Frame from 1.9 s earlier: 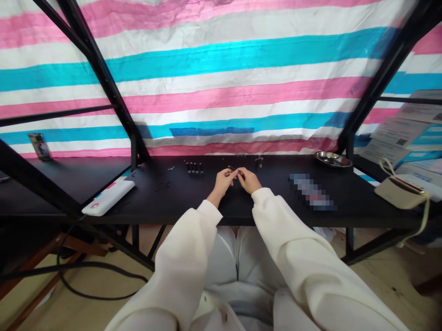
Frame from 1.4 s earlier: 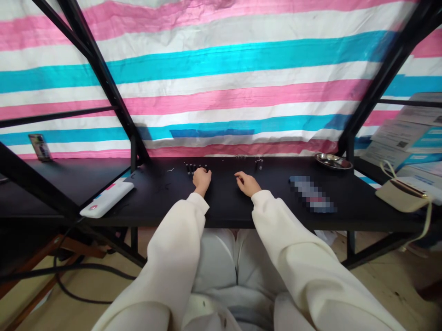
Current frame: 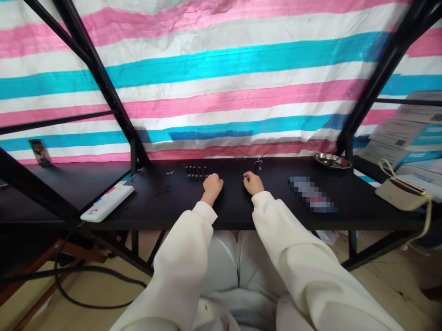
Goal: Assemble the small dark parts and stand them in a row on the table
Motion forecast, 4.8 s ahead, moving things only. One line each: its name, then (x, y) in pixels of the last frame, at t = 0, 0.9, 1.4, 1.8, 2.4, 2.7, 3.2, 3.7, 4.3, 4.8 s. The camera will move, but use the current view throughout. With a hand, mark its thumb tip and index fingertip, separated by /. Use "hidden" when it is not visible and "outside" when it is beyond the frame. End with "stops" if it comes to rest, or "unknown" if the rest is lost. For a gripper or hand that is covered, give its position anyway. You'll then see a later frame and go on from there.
small dark cylindrical part with metal tip: (260, 165) (257, 166) (238, 173) (233, 179) (234, 171) (234, 171) (233, 172) (236, 171) (243, 174) (243, 175)
left hand: (220, 180)/(219, 181) (230, 181)/(229, 185) (231, 181)/(230, 172) (232, 182)/(234, 176) (226, 174)/(226, 171) (227, 173)/(226, 171) (227, 172)/(226, 170) (231, 178)/(229, 166) (239, 187)/(234, 168) (239, 188)/(234, 167)
right hand: (246, 178)/(242, 176) (254, 169)/(258, 168) (238, 178)/(239, 178) (235, 182)/(235, 182) (240, 176)/(239, 172) stops

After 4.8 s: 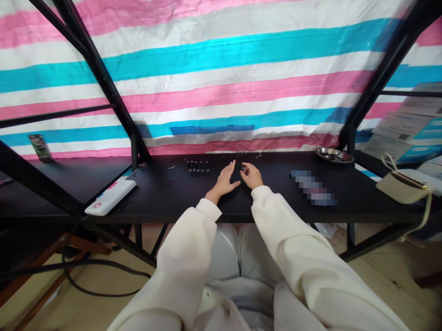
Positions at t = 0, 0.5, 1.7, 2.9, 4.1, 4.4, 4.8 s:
small dark cylindrical part with metal tip: (244, 169) (238, 168) (236, 169) (231, 169) (212, 166) stops
left hand: (240, 183)/(235, 162) (234, 174)/(234, 162) (231, 169)/(231, 167) (232, 170)/(229, 169) (214, 169)/(212, 170) (214, 170)/(211, 171) (222, 171)/(220, 175)
right hand: (242, 171)/(241, 164) (240, 170)/(238, 167) (238, 173)/(236, 169) (235, 176)/(233, 169) (235, 177)/(232, 173) stops

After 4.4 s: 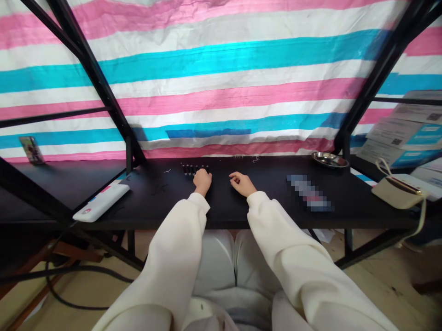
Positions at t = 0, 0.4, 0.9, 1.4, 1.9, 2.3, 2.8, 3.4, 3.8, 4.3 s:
small dark cylindrical part with metal tip: (208, 170) (208, 170) (208, 170) (208, 170) (208, 170) (208, 170) (208, 170) (208, 170) (208, 170) (228, 174)
left hand: (210, 174)/(207, 175) (218, 176)/(216, 179) (231, 188)/(231, 180) (229, 187)/(231, 182) (229, 187)/(231, 182) (229, 187)/(231, 182) (215, 178)/(215, 170) (216, 178)/(213, 166) (216, 178)/(214, 167) (224, 176)/(226, 170)
right hand: (232, 181)/(229, 178) (233, 180)/(230, 178) (238, 181)/(236, 177) (271, 177)/(279, 166) (260, 177)/(263, 168) (250, 182)/(250, 177) (250, 182)/(250, 177) (250, 182)/(250, 177) (250, 182)/(250, 177) (245, 182)/(244, 175)

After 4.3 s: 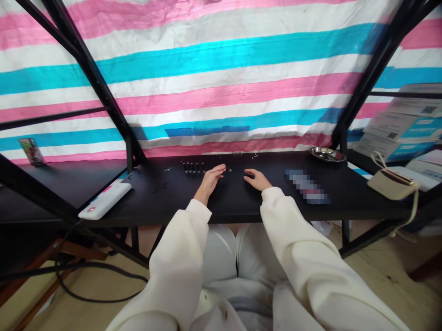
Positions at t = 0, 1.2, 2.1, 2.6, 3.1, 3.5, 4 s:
small dark cylindrical part with metal tip: (227, 170) (235, 177) stops
left hand: (223, 172)/(225, 166) (233, 178)/(232, 176) (232, 177)/(231, 175) (233, 175)/(231, 176) (232, 173)/(230, 179) stops

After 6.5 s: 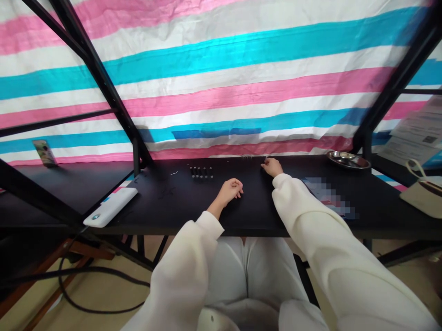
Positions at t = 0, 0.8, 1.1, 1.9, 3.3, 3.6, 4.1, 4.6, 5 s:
small dark cylindrical part with metal tip: (211, 172) (211, 172) (211, 172) (211, 172) (243, 181) stops
left hand: (243, 186)/(241, 187) (241, 185)/(239, 184) (225, 176)/(212, 167) (224, 174)/(207, 166) (239, 181)/(239, 177) stops
right hand: (262, 165)/(263, 165) (265, 170)/(265, 169) (265, 174)/(268, 168) (257, 179)/(256, 177) (253, 177)/(251, 178) (251, 178)/(251, 178) stops

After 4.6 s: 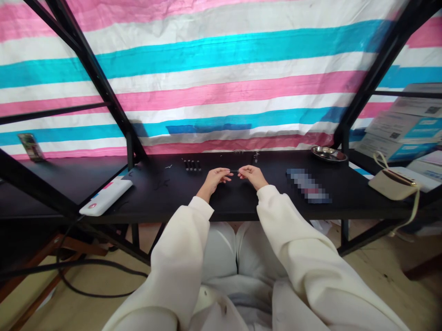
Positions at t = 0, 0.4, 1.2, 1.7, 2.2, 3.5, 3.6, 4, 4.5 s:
small dark cylindrical part with metal tip: (234, 173) (234, 173) (236, 170) (239, 171) (235, 176) (255, 159) stops
right hand: (239, 170)/(240, 171) (239, 170)/(241, 170) (239, 173)/(240, 170) (242, 174)/(240, 173) (235, 180)/(233, 180) (252, 163)/(254, 163) (252, 163)/(253, 162) (255, 163)/(257, 163) (255, 165)/(258, 164)

